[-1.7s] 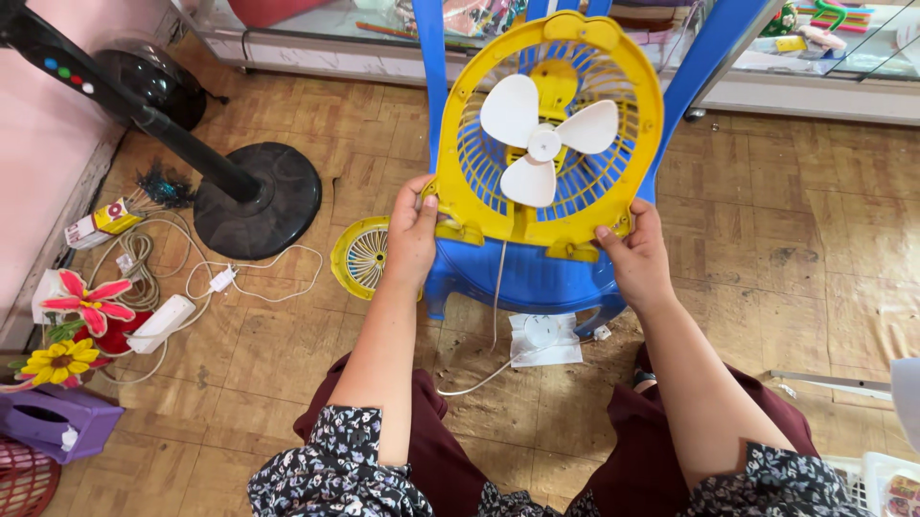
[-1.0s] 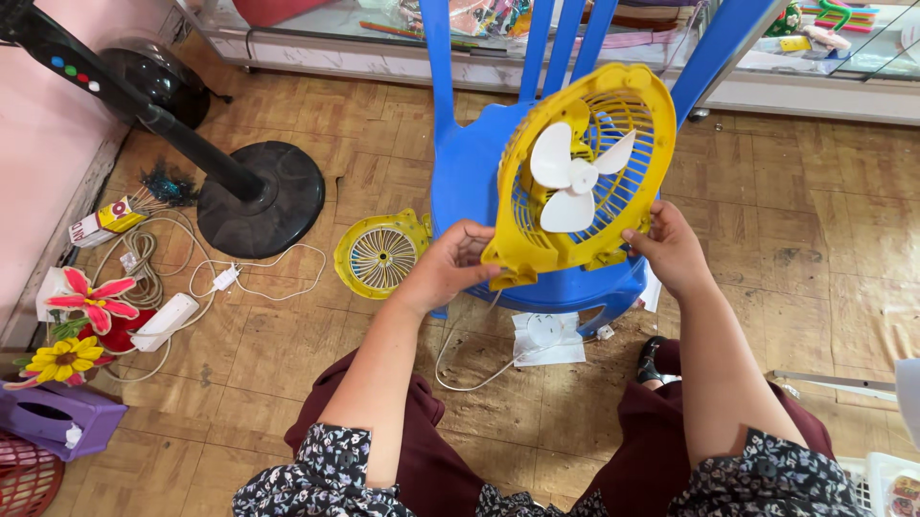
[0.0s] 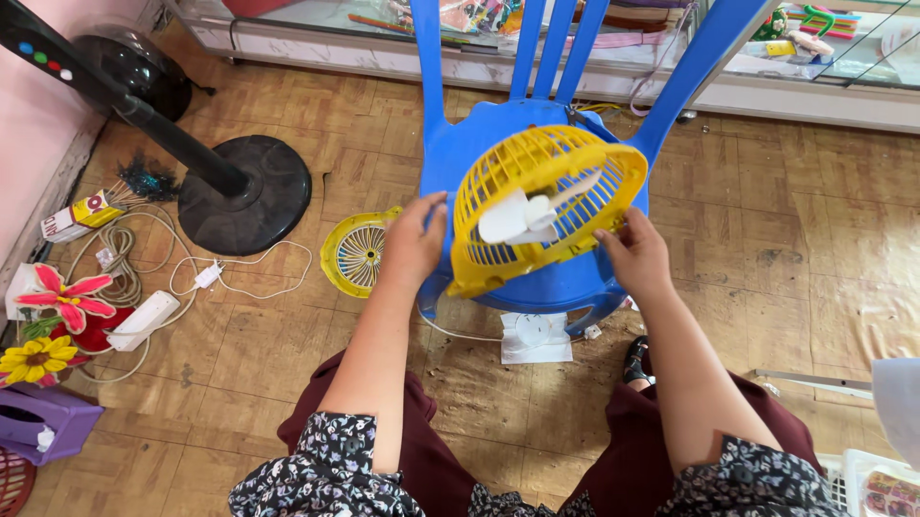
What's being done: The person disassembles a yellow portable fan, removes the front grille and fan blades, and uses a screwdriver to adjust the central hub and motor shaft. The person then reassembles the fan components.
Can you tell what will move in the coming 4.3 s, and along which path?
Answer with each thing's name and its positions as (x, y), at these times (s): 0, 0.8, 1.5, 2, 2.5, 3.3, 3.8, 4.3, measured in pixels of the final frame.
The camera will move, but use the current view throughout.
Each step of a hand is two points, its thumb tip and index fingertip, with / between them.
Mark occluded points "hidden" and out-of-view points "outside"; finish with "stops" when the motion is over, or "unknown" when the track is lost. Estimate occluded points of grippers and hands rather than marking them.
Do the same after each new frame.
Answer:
yellow portable fan with white blades: (543, 210) (526, 158) (570, 186) (536, 200) (528, 183) (548, 186) stops
clear-handled screwdriver: hidden hidden (687, 200) (655, 219) (639, 223) (567, 176) stops
left hand: (442, 211)/(441, 196) (456, 206)/(445, 180) (467, 239)/(465, 233) (448, 229)/(436, 210) (451, 205)/(440, 200) (465, 216)/(460, 168) stops
right hand: (596, 234)/(608, 216) (595, 231)/(612, 210) (658, 208)/(649, 207) (603, 218)/(632, 220) (620, 205)/(643, 211) (579, 193)/(581, 193) (579, 191)/(565, 200) (581, 190)/(569, 200)

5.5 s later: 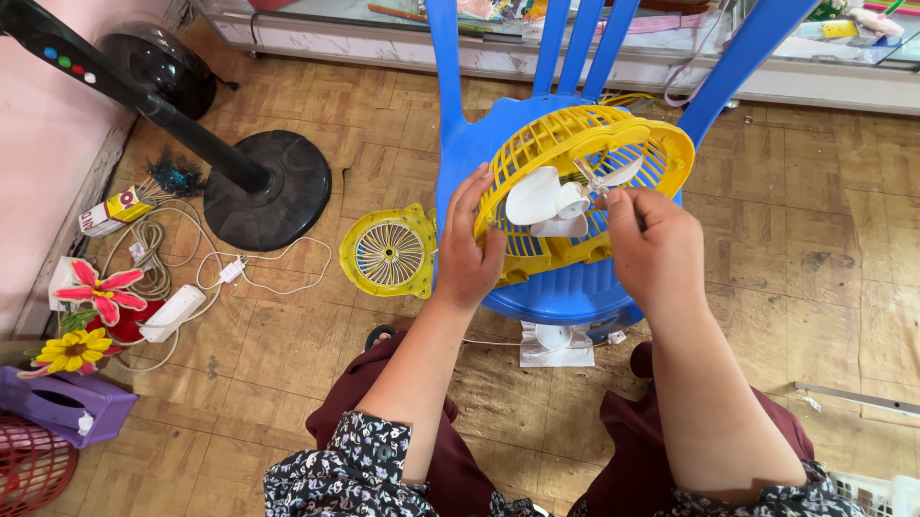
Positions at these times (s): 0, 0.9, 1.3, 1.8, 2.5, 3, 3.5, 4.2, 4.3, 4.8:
clear-handled screwdriver: (594, 184) (597, 186) (603, 189) (590, 186) (585, 187) (588, 185) (604, 199) (591, 186) (594, 191) (600, 188)
right hand: (612, 195)/(605, 199) (623, 190)/(597, 207) (606, 199)/(614, 198) (594, 205)/(607, 195) (591, 198)/(582, 221) (592, 199)/(582, 208) (606, 196)/(586, 199) (603, 196)/(585, 189) (596, 201)/(594, 186) (607, 196)/(601, 178)

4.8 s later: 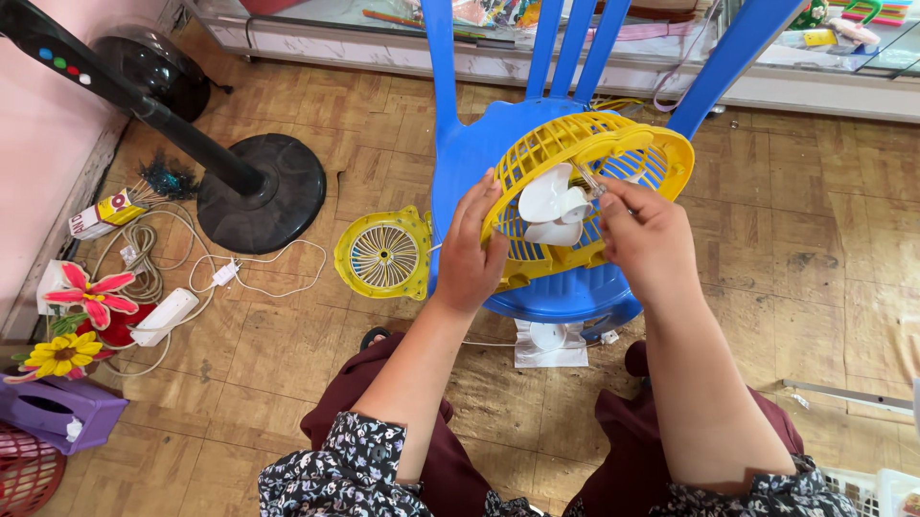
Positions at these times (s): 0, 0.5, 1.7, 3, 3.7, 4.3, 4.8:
yellow portable fan with white blades: (582, 194) (584, 194) (541, 206) (566, 236) (565, 235) (565, 235) (555, 219)
clear-handled screwdriver: (597, 188) (590, 188) (621, 199) (601, 287) (575, 275) (574, 269) (557, 260)
left hand: (495, 227)/(495, 187) (496, 228)/(495, 188) (483, 281)/(488, 275) (489, 255)/(496, 224) (482, 246)/(482, 224) (483, 243)/(483, 222) (469, 232)/(463, 206)
right hand: (603, 196)/(597, 179) (597, 199)/(591, 198) (605, 244)/(624, 210) (597, 297)/(604, 282) (561, 278)/(570, 266) (554, 274)/(567, 262) (543, 262)/(556, 254)

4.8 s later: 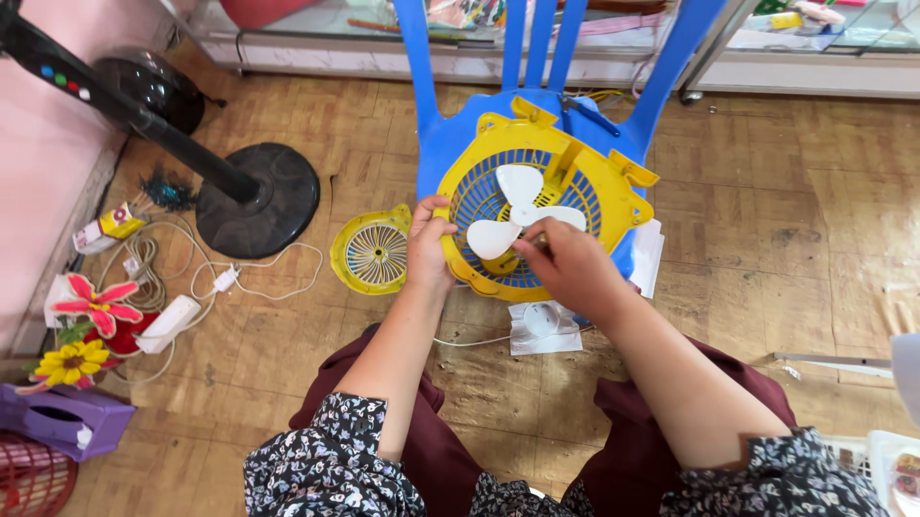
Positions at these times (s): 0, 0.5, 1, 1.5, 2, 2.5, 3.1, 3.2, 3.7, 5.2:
clear-handled screwdriver: (533, 244) (526, 244) (526, 235) (505, 224) (495, 230) (507, 225) (503, 224) (501, 227) (506, 227) (476, 217)
left hand: (452, 226)/(445, 200) (448, 224)/(442, 198) (448, 224)/(442, 198) (465, 225)/(479, 208) (512, 248)/(503, 228) (506, 246)/(499, 226) (507, 245)/(500, 224) (507, 243)/(504, 219) (506, 244)/(506, 227) (485, 215)/(467, 208)
right hand: (519, 246)/(532, 238) (508, 252)/(521, 243) (510, 249)/(520, 223) (507, 240)/(501, 213) (505, 235)/(495, 221) (498, 233)/(514, 210) (499, 233)/(501, 214) (505, 232)/(498, 212) (501, 232)/(499, 213) (515, 243)/(514, 244)

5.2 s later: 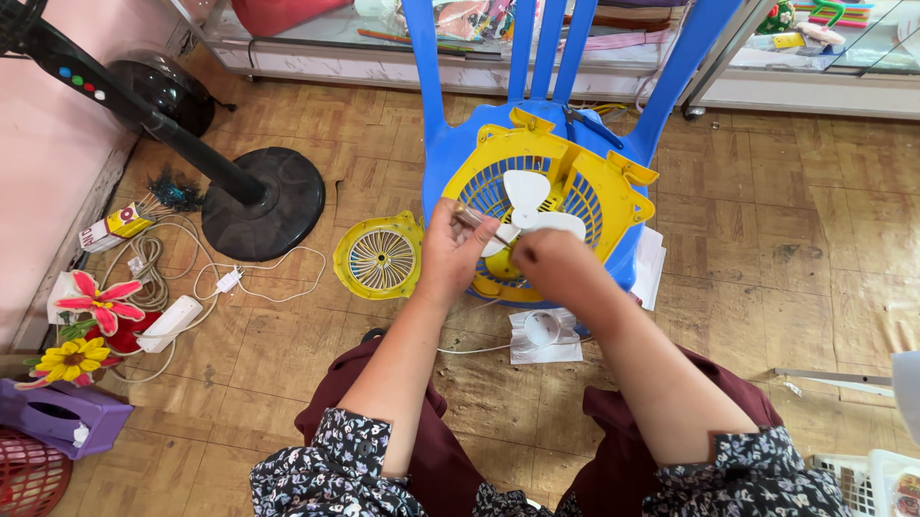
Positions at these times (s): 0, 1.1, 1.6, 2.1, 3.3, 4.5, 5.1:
clear-handled screwdriver: (482, 225) (458, 227) (459, 227) (458, 226) (426, 214) (439, 255) (503, 236)
left hand: (491, 223)/(474, 216) (458, 216)/(451, 215) (459, 217)/(450, 214) (460, 217)/(451, 214) (438, 210)/(421, 201) (456, 255)/(433, 241) (522, 241)/(505, 228)
right hand: (520, 251)/(519, 253) (516, 272)/(522, 274) (514, 279)/(519, 276) (514, 277)/(517, 275) (547, 284)/(549, 288) (533, 269)/(538, 269) (526, 411)/(540, 400)

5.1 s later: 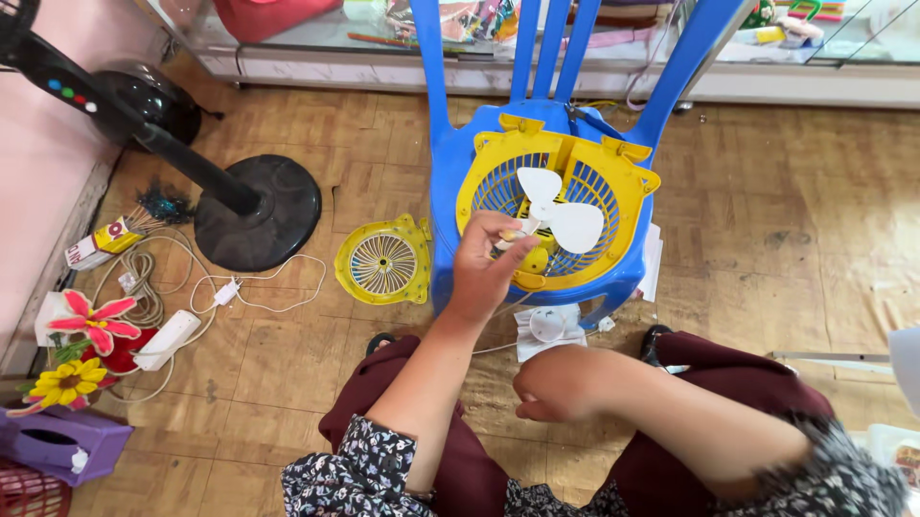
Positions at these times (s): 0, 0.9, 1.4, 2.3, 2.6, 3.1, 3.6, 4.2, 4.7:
yellow portable fan with white blades: (552, 207) (561, 224) (572, 219) (573, 219) (569, 221) (555, 222) (535, 217) stops
clear-handled screwdriver: (513, 237) (585, 244) (580, 244) (575, 253) (563, 229) (555, 219) (538, 237) stops
left hand: (532, 242)/(515, 228) (485, 221)/(487, 203) (492, 221)/(491, 193) (493, 222)/(492, 194) (488, 227)/(487, 199) (477, 228)/(458, 189) (540, 249)/(548, 231) (542, 253)/(535, 237) (540, 255)/(536, 239)
right hand: (532, 413)/(546, 401) (572, 248)/(578, 237) (566, 246)/(576, 236) (576, 260)/(572, 241) (555, 244)/(566, 215) (554, 227)/(553, 202) (540, 244)/(534, 216) (531, 244)/(538, 224) (528, 246)/(533, 223)

